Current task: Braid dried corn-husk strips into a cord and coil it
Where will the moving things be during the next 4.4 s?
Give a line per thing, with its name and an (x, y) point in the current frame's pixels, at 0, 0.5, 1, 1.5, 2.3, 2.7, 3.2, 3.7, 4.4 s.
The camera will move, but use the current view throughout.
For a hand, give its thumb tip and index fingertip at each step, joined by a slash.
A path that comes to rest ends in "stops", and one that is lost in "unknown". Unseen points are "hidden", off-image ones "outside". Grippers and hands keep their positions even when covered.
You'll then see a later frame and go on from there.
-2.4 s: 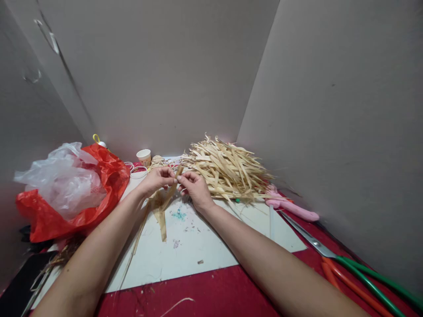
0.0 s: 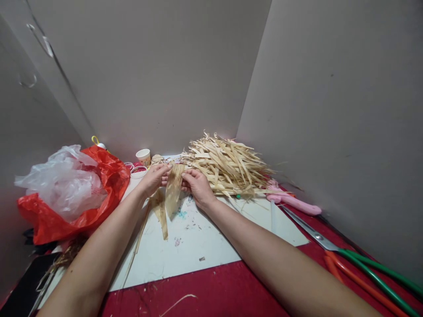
wide dried corn husk: (174, 189) (174, 189) (173, 190) (169, 178) (178, 187) (177, 188) (156, 160) (172, 183) (177, 183)
left hand: (175, 170)/(169, 172) (178, 179)/(174, 179) (177, 181)/(173, 182) (171, 168)/(169, 166) (180, 181)/(179, 171) (179, 180)/(174, 180) (160, 162)/(159, 159) (175, 176)/(171, 169) (177, 172)/(171, 170)
right hand: (180, 174)/(184, 175) (177, 176)/(180, 180) (177, 179)/(179, 183) (182, 173)/(185, 177) (176, 175)/(182, 179) (177, 179)/(181, 180) (219, 154)/(222, 155) (178, 173)/(183, 174) (183, 177)/(186, 179)

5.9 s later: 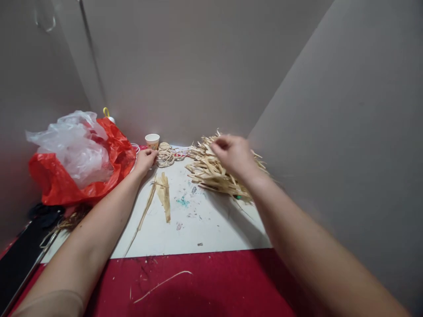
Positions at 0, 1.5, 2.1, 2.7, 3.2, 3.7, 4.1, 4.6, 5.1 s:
wide dried corn husk: (165, 195) (184, 170) (175, 179) (174, 170) (165, 174) (175, 177) (176, 180) (177, 180) (173, 166)
left hand: (158, 152)/(157, 158) (181, 162)/(179, 165) (182, 169)/(177, 173) (173, 166)/(173, 166) (169, 163)/(169, 162) (183, 171)/(183, 168) (181, 172)/(183, 168) (180, 173)/(181, 163) (174, 165)/(174, 152)
right hand: (211, 146)/(209, 150) (186, 165)/(191, 166) (179, 170)/(184, 170) (194, 166)/(198, 166) (225, 151)/(229, 157) (179, 169)/(186, 172) (181, 172)/(186, 174) (182, 173)/(186, 175) (191, 162)/(195, 164)

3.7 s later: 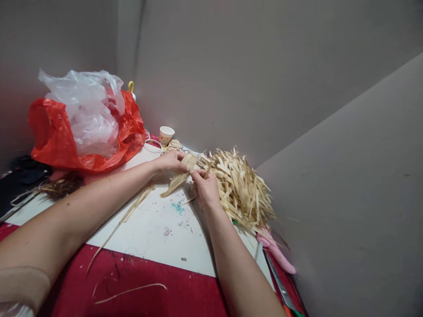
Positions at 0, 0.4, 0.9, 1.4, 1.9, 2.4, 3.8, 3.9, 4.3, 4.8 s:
wide dried corn husk: (181, 176) (180, 180) (181, 179) (182, 164) (172, 155) (177, 169) (165, 138) (159, 138) (190, 167) (198, 170)
left hand: (192, 173)/(192, 169) (189, 173)/(191, 170) (187, 173)/(192, 164) (183, 163)/(187, 150) (173, 144)/(172, 141) (185, 163)/(179, 160) (163, 133)/(158, 131) (159, 133)/(155, 131) (189, 163)/(189, 162) (197, 166)/(201, 163)
right hand: (188, 169)/(192, 174) (188, 173)/(192, 177) (189, 175)/(191, 178) (203, 167)/(205, 171) (200, 169)/(205, 174) (196, 170)/(200, 174) (220, 171)/(222, 175) (227, 171)/(231, 176) (195, 167)/(201, 173) (195, 171)/(196, 173)

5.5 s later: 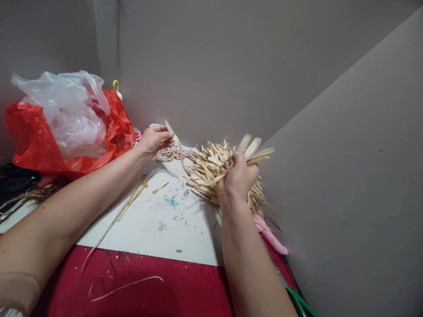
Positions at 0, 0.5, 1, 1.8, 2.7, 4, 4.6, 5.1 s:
wide dried corn husk: (246, 157) (262, 141) hidden hidden hidden hidden hidden hidden
long thin corn-husk strip: (123, 210) (123, 210) (123, 210) (172, 162) (179, 162) hidden hidden hidden
left hand: (175, 136)/(171, 133) (182, 145)/(182, 142) (162, 139)/(162, 137) (174, 155)/(178, 153) (182, 144)/(184, 148) (171, 133)/(173, 135) (203, 93)/(208, 99) (247, 56)/(264, 65)
right hand: (229, 153)/(236, 158) (245, 144)/(248, 156) (163, 187)/(157, 185) (171, 173)/(174, 178) (177, 180)/(176, 181) (213, 180)/(215, 167) (96, 242)/(105, 204) (79, 232)/(75, 217)

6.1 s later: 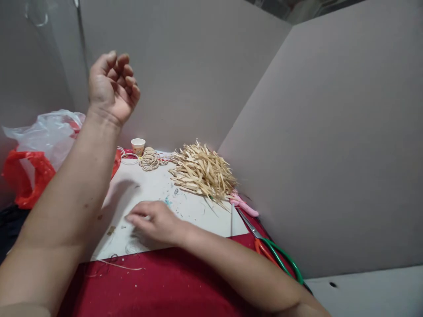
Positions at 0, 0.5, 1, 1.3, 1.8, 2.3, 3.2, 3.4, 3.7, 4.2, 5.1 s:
bunch of corn-husk strips: hidden (211, 156) (223, 146) (223, 144) (182, 174) (169, 159) (174, 169) (167, 174) (179, 163) (195, 158) (169, 182)
narrow corn-husk strip: hidden hidden hidden hidden hidden hidden hidden hidden hidden (156, 188) (160, 174)
left hand: (114, 57)/(124, 57) (185, 166)/(182, 161) (186, 169)/(186, 167) (190, 165)/(191, 163) (186, 160)/(182, 167) (166, 149)/(170, 150) (180, 160)/(181, 167) (174, 161)/(180, 164) (180, 166)/(181, 172) (174, 164)/(175, 168) (159, 151)/(162, 148)
right hand: (125, 222)/(128, 227) (208, 159)/(211, 155) (222, 143)/(219, 145) (221, 138)/(221, 139) (181, 166)/(175, 169) (181, 149)/(176, 155) (182, 154)/(180, 155) (194, 152)/(195, 154) (177, 156)/(180, 160) (201, 148)/(199, 152) (158, 171)/(163, 174)

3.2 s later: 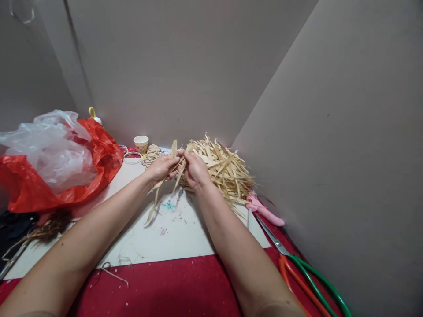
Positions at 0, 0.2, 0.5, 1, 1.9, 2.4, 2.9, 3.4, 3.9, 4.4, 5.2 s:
bunch of corn-husk strips: (174, 169) (167, 174) (179, 162) (199, 156) (169, 184) (176, 178) (188, 172) (187, 174) (186, 174) (186, 176) (195, 169)
narrow corn-husk strip: hidden hidden hidden (155, 190) (159, 174) (167, 167) (171, 172) (168, 176) (164, 179) (162, 181) (158, 180)
left hand: (181, 159)/(181, 167) (175, 159)/(181, 163) (182, 165)/(182, 171) (176, 162)/(176, 167) (158, 148)/(161, 145) (171, 156)/(171, 157) (181, 163)/(180, 171) (183, 166)/(183, 171) (180, 161)/(180, 165) (180, 165)/(178, 168) (172, 159)/(169, 162)
right hand: (183, 151)/(181, 153) (198, 149)/(198, 151) (176, 154)/(181, 158) (205, 144)/(203, 148) (156, 172)/(162, 175) (168, 163)/(169, 164) (184, 150)/(187, 158) (184, 149)/(189, 158) (180, 153)/(185, 158) (178, 157)/(180, 160) (189, 153)/(190, 157)

